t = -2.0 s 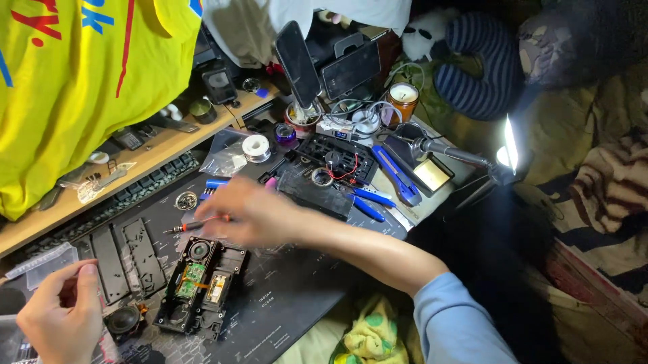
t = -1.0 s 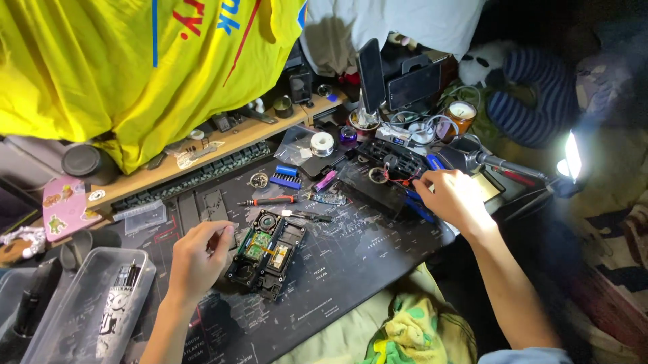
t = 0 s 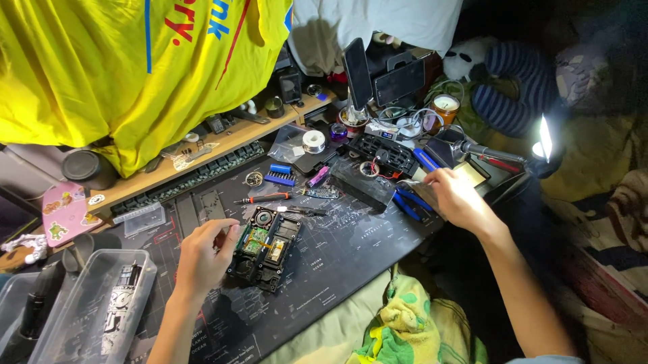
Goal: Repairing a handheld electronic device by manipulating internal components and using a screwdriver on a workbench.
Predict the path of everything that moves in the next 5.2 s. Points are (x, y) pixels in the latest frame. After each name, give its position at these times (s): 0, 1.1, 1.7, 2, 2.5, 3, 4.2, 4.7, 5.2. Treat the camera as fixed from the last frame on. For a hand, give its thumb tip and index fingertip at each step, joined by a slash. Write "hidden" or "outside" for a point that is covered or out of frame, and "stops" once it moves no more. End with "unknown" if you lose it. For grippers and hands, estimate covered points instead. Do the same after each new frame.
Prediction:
orange screwdriver bit holder: hidden (397, 173) (377, 166) (365, 161) (343, 153) (311, 159) stops
black tweezers: hidden hidden hidden hidden hidden (295, 130) hidden hidden (244, 227)
left hand: (238, 227)/(240, 225) (235, 226)/(237, 225) (238, 227)/(240, 226) (240, 227)/(240, 226) (243, 228)/(243, 225) (237, 229)/(237, 226) (242, 240)/(243, 230) stops
right hand: (434, 184)/(427, 180) (405, 186)/(397, 171) (402, 184)/(400, 170) (409, 175)/(405, 165) (359, 139)/(350, 138) (323, 148)/(323, 144) (260, 213)/(258, 215) (252, 220)/(248, 216) (251, 218)/(256, 214)

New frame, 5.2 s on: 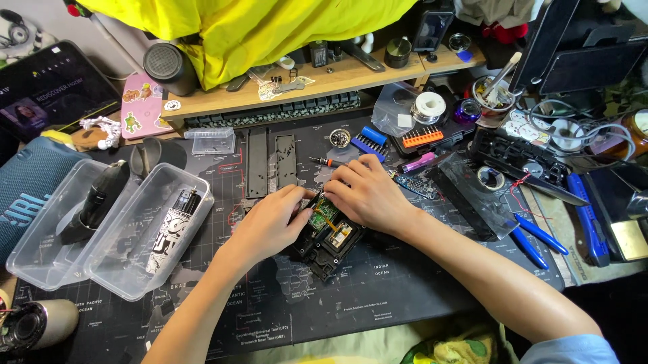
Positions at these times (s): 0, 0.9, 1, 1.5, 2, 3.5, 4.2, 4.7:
right hand: (326, 192)/(333, 190) (324, 193)/(330, 194) (325, 193)/(329, 194) (325, 193)/(331, 193) (326, 193)/(330, 194) (324, 191)/(328, 190) (326, 209)/(328, 206) (321, 218)/(325, 212)

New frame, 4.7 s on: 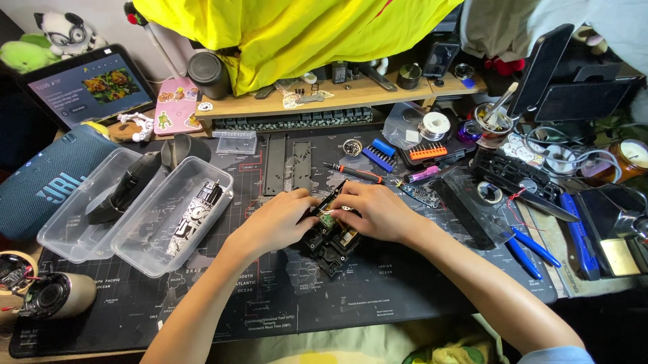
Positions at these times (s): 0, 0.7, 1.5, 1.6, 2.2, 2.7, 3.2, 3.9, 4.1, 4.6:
left hand: (314, 218)/(317, 208) (314, 218)/(316, 207) (316, 218)/(316, 210) (315, 219)/(316, 210) (315, 218)/(318, 207) (318, 217)/(319, 203) (317, 208)/(323, 200) (313, 217)/(327, 194) (312, 218)/(325, 195) (317, 222)/(322, 216)
right hand: (333, 215)/(337, 211) (331, 209)/(336, 207) (331, 209)/(337, 208) (331, 210)/(337, 207) (330, 209)/(335, 206) (340, 202)/(342, 201) (344, 196)/(350, 196) (356, 183)/(363, 187) (363, 174)/(366, 172) (369, 178)/(375, 187)

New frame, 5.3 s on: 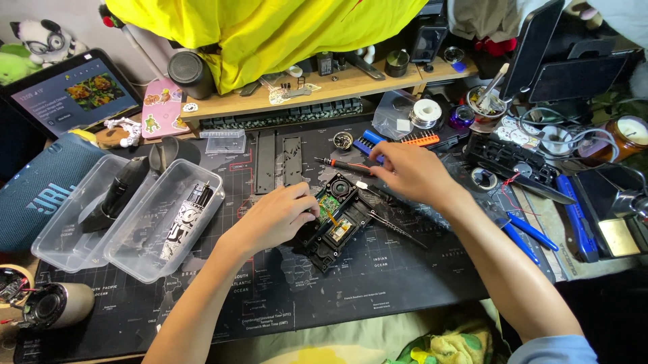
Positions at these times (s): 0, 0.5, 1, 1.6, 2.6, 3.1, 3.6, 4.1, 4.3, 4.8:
orange and black precision screwdriver: (348, 166) (363, 151) (375, 161) (377, 160) (379, 155) (379, 152) (390, 161) hidden hidden hidden
round speaker module with green circuit board: hidden (268, 219) (262, 211) (274, 177) (310, 186) (312, 184) (319, 194) (318, 201) stops
left hand: (312, 216)/(310, 214) (289, 186)/(303, 186) (278, 230)/(275, 193) (267, 179)/(284, 158) (319, 211)/(304, 166) (324, 206)/(310, 164) (333, 214)/(322, 173) (327, 212)/(327, 180) (327, 212)/(327, 181) (324, 207)/(321, 178)
right hand: (374, 174)/(374, 162) (366, 156)/(371, 144) (379, 138)/(387, 107) (385, 138)/(393, 105) (385, 142)/(384, 136) (392, 135)/(384, 131) (397, 134)/(385, 125) (337, 208)/(337, 192) (340, 203)/(338, 194) (339, 199)/(337, 193)

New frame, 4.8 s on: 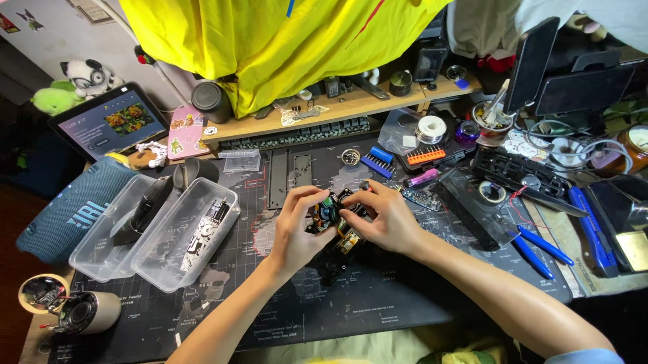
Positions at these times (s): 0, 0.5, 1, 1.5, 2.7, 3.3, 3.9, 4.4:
left hand: (331, 221)/(326, 192) (329, 219)/(324, 190) (332, 219)/(327, 193) (339, 219)/(331, 199) (333, 211)/(335, 195) (329, 206)/(327, 193) (332, 209)/(331, 196) (341, 217)/(335, 186)

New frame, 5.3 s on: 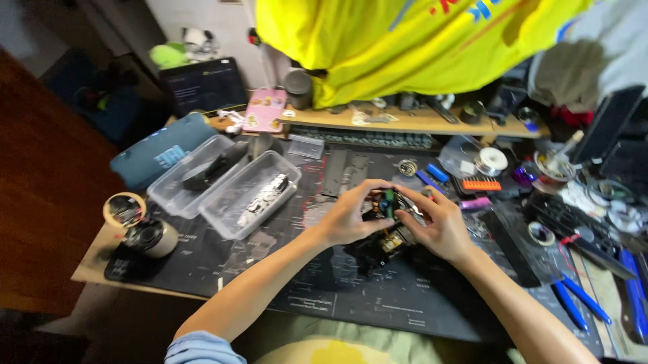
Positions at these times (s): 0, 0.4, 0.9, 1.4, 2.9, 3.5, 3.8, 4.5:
round speaker module with green circuit board: (382, 203) (384, 201) (387, 200) (390, 199) (396, 201) (400, 208) (397, 205) (386, 207)
right hand: (399, 212)/(399, 190) (397, 213)/(402, 185) (402, 211)/(403, 190) (403, 210)/(407, 187) (401, 221)/(404, 189) (398, 225)/(404, 198) (400, 221)/(410, 192) (477, 180)/(489, 145)

